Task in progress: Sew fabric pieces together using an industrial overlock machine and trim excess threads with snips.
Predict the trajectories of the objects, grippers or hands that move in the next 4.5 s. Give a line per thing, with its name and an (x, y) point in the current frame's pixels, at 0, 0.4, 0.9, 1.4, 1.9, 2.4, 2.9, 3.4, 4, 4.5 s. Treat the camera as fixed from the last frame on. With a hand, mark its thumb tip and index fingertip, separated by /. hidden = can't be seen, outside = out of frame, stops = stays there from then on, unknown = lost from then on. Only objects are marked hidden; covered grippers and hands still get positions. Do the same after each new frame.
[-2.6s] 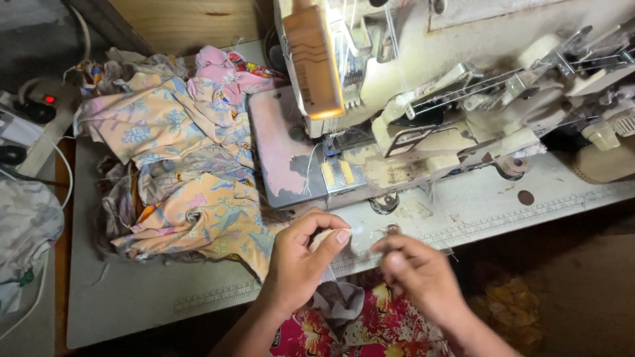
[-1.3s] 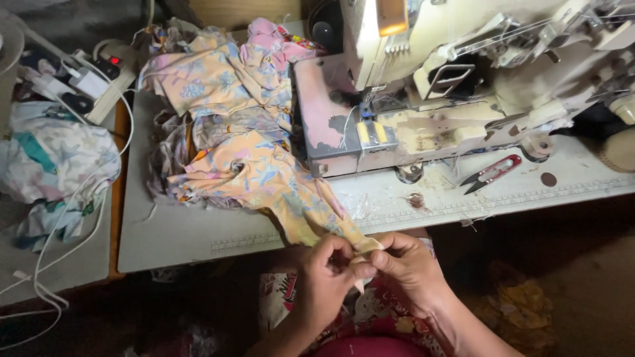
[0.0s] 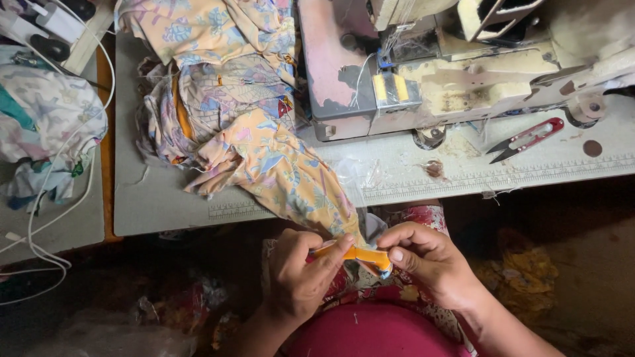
peach floral garment with orange lining: (283, 178) (281, 179) (289, 180) (266, 139) (336, 139) (339, 133) (334, 130) (314, 127) (311, 118) (308, 133)
left hand: (341, 243)/(348, 235) (337, 240)/(341, 232) (350, 263)/(353, 245) (336, 162)/(342, 172) (359, 66)/(351, 66) (367, 61)/(367, 32) (359, 56)/(360, 35) (357, 69)/(359, 61) (355, 20)/(350, 42) (367, 68)/(358, 71)
right hand: (391, 254)/(381, 244) (388, 267)/(377, 259) (386, 246)/(381, 231) (385, 200)/(380, 210) (385, 135)/(377, 167) (389, 138)/(380, 173) (377, 147)/(383, 167) (378, 148)/(393, 175) (398, 105)/(387, 90) (366, 111)/(365, 118)

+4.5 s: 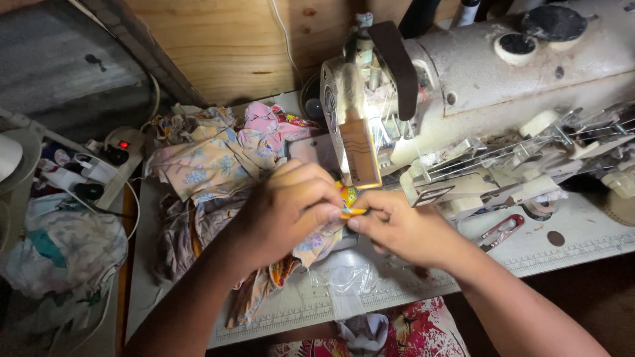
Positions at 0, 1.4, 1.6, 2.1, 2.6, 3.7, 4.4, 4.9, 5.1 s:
peach floral garment with orange lining: (303, 250) (337, 221) (343, 220) (342, 233) (321, 282) (257, 272) (263, 269) (321, 263) (319, 246)
red thread snips: (500, 232) (500, 232) (500, 232) (500, 232) (500, 232) (500, 232) (500, 232) (500, 232) (493, 268)
left hand: (343, 207)/(337, 209) (347, 266)/(330, 263) (350, 266)/(343, 272) (353, 274)/(340, 276) (338, 259)/(336, 261) (357, 255)/(344, 269) (344, 196)/(339, 191) (319, 163)/(320, 154) (293, 165)/(288, 169)
right hand: (351, 225)/(351, 229) (359, 269)/(349, 254) (359, 296)/(361, 294) (362, 288)/(355, 274) (357, 270)/(359, 275) (370, 259)/(367, 243) unknown

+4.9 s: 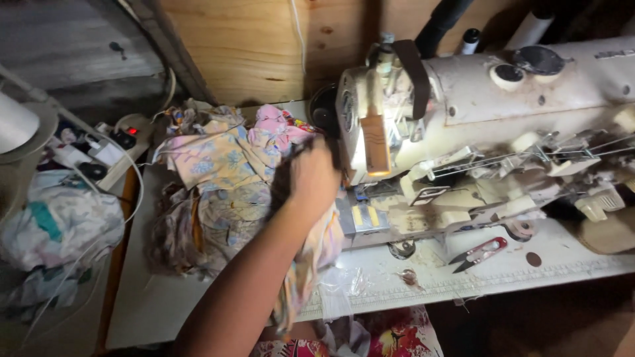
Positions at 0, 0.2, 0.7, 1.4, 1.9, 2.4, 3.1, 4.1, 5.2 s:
peach floral garment with orange lining: (313, 253) (312, 237) (321, 303) (332, 310) (324, 289) (328, 270) (347, 275) (264, 271) (207, 338)
red thread snips: (479, 254) (469, 262) (374, 256) (374, 268) (374, 277) (367, 282) (402, 277) (455, 240) (455, 240)
left hand: (321, 158)/(322, 151) (295, 159)/(290, 162) (310, 244)/(308, 248) (318, 282)/(318, 288) (355, 286)/(352, 283) (355, 297)/(348, 294) (331, 261)/(334, 269) (212, 268)/(219, 259) (137, 288)/(129, 275)
right hand: (618, 256)/(607, 258) (490, 273)/(471, 250) (371, 265)/(377, 239) (348, 267)/(341, 267) (376, 287)/(380, 255) (365, 288)/(373, 272) (383, 284)/(394, 259) (337, 304)/(350, 234) unknown

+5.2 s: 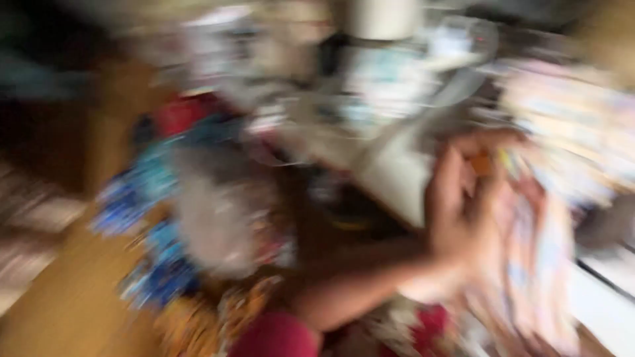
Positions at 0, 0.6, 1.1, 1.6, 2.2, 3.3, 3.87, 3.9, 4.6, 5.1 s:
peach floral garment with orange lining: (531, 253) (527, 246) (554, 253) (582, 255) (585, 254) (562, 222) (581, 238) (578, 240) (591, 235) (606, 237)
left hand: (506, 163)/(508, 148) outside outside/(563, 352) outside outside (601, 290)/(602, 276) (616, 332)/(598, 348) (612, 335)/(595, 347) outside outside

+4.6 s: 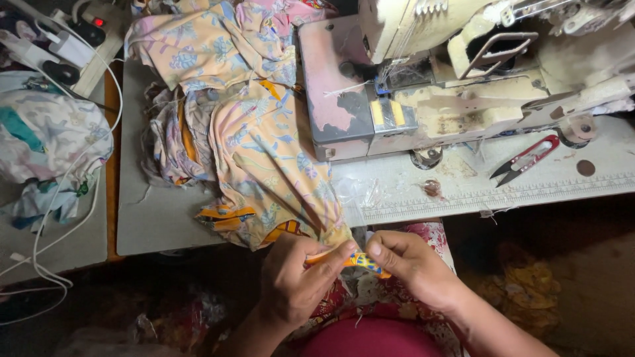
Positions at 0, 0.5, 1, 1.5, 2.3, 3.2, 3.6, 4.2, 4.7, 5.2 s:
peach floral garment with orange lining: (273, 169) (276, 166) (275, 167) (280, 168) (263, 141) (257, 132) (309, 153) (304, 157) (295, 151) (298, 157)
left hand: (345, 251)/(350, 243) (338, 257)/(344, 244) (344, 260)/(346, 246) (338, 256)/(337, 245) (361, 96)/(352, 95) (373, 83)/(361, 69) (351, 81)/(355, 56) (364, 104)/(365, 110) (337, 80)/(343, 70) (341, 103)/(345, 79)
right hand: (368, 245)/(386, 268) (367, 254)/(381, 271) (370, 261)/(370, 240) (394, 250)/(388, 230) (394, 162)/(395, 201) (384, 162)/(385, 152) (378, 172)/(381, 183) (406, 149)/(414, 157) (383, 136)/(398, 142) (382, 135)/(380, 142)

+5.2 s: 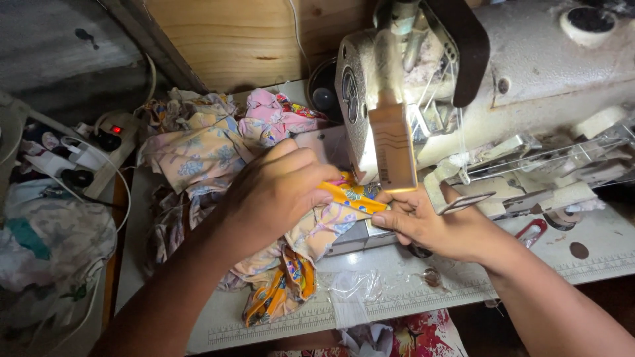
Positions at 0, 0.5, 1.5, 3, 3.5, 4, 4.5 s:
peach floral garment with orange lining: (298, 243) (246, 227) (256, 229) (248, 219) (292, 260) (244, 226) (292, 279)
left hand: (334, 198)/(336, 180) (366, 227)/(356, 227) (353, 240)/(339, 227) (364, 243)/(349, 235) (342, 230)/(335, 217) (360, 244)/(350, 250) (343, 235)/(335, 228)
right hand: (374, 216)/(373, 219) (360, 245)/(373, 263) (362, 278)/(360, 282) (365, 268)/(363, 276) (361, 285)/(357, 280) (367, 258)/(361, 252) (370, 280)/(369, 272)

